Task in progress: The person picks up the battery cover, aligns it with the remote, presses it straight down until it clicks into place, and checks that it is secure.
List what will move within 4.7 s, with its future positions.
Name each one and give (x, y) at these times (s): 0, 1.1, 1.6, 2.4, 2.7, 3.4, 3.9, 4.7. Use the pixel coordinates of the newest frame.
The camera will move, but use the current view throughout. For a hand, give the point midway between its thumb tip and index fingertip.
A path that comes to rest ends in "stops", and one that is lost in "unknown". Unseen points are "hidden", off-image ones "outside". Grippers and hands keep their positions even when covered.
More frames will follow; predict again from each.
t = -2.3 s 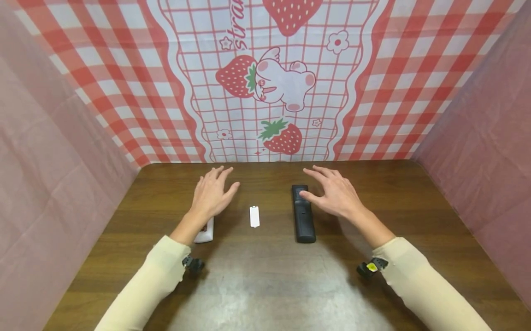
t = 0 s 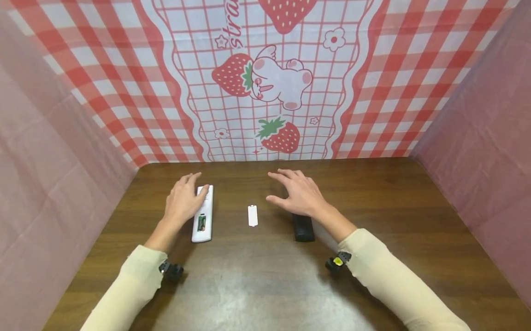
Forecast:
left hand: (209, 178) (209, 182) (209, 185) (210, 190) (210, 192) stops
right hand: (273, 186) (259, 188) (255, 194) (252, 205) stops

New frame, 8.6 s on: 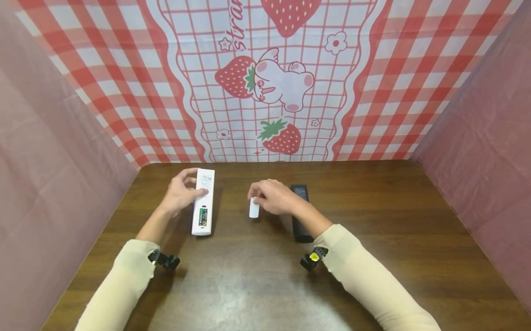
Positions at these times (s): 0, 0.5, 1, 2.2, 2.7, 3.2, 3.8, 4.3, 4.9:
white remote control: (203, 201) (204, 200) (207, 198) (219, 195) (223, 194) (227, 193) (234, 193) (240, 191) (243, 189)
white battery cover: (254, 208) (256, 206) (261, 205) (278, 199) stops
left hand: (208, 180) (209, 178) (212, 177) (222, 174) (227, 172) (230, 172) (237, 171) (243, 170) (246, 169)
right hand: (257, 199) (259, 198) (264, 197) (282, 191) stops

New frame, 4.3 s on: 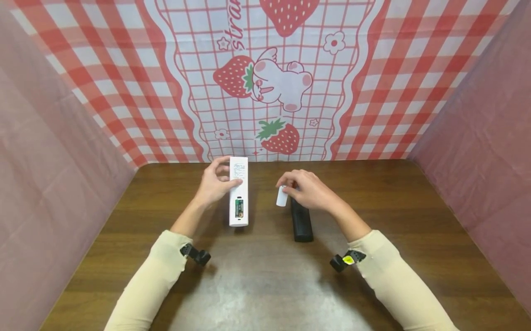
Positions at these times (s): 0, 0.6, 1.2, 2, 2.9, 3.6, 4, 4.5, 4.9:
white remote control: (239, 191) (242, 189) (246, 188) (254, 189) (259, 187) stops
white battery cover: (282, 196) (280, 196) (278, 197) (273, 197) (268, 201) (264, 204) stops
left hand: (241, 170) (245, 169) (248, 168) (256, 167) (262, 166) stops
right hand: (285, 188) (283, 188) (281, 189) (276, 190) (273, 191) (267, 194) stops

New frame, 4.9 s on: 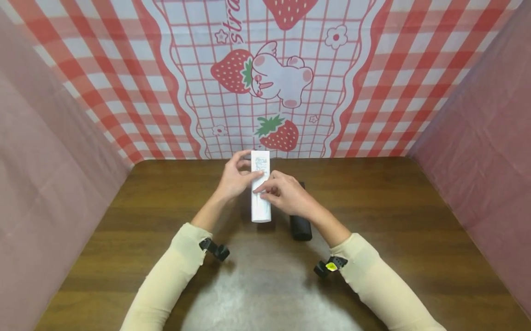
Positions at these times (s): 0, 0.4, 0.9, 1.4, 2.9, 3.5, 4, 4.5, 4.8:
right hand: (263, 194) (262, 193) (264, 191) (268, 189) (270, 178) stops

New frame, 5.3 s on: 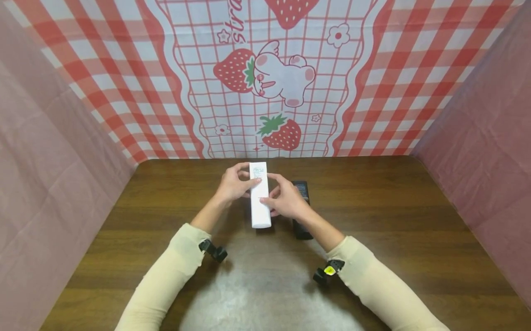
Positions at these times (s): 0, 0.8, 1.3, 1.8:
white remote control: (260, 194) (259, 203) stops
left hand: (260, 171) (261, 187) (261, 189) (262, 192)
right hand: (269, 186) (267, 196) stops

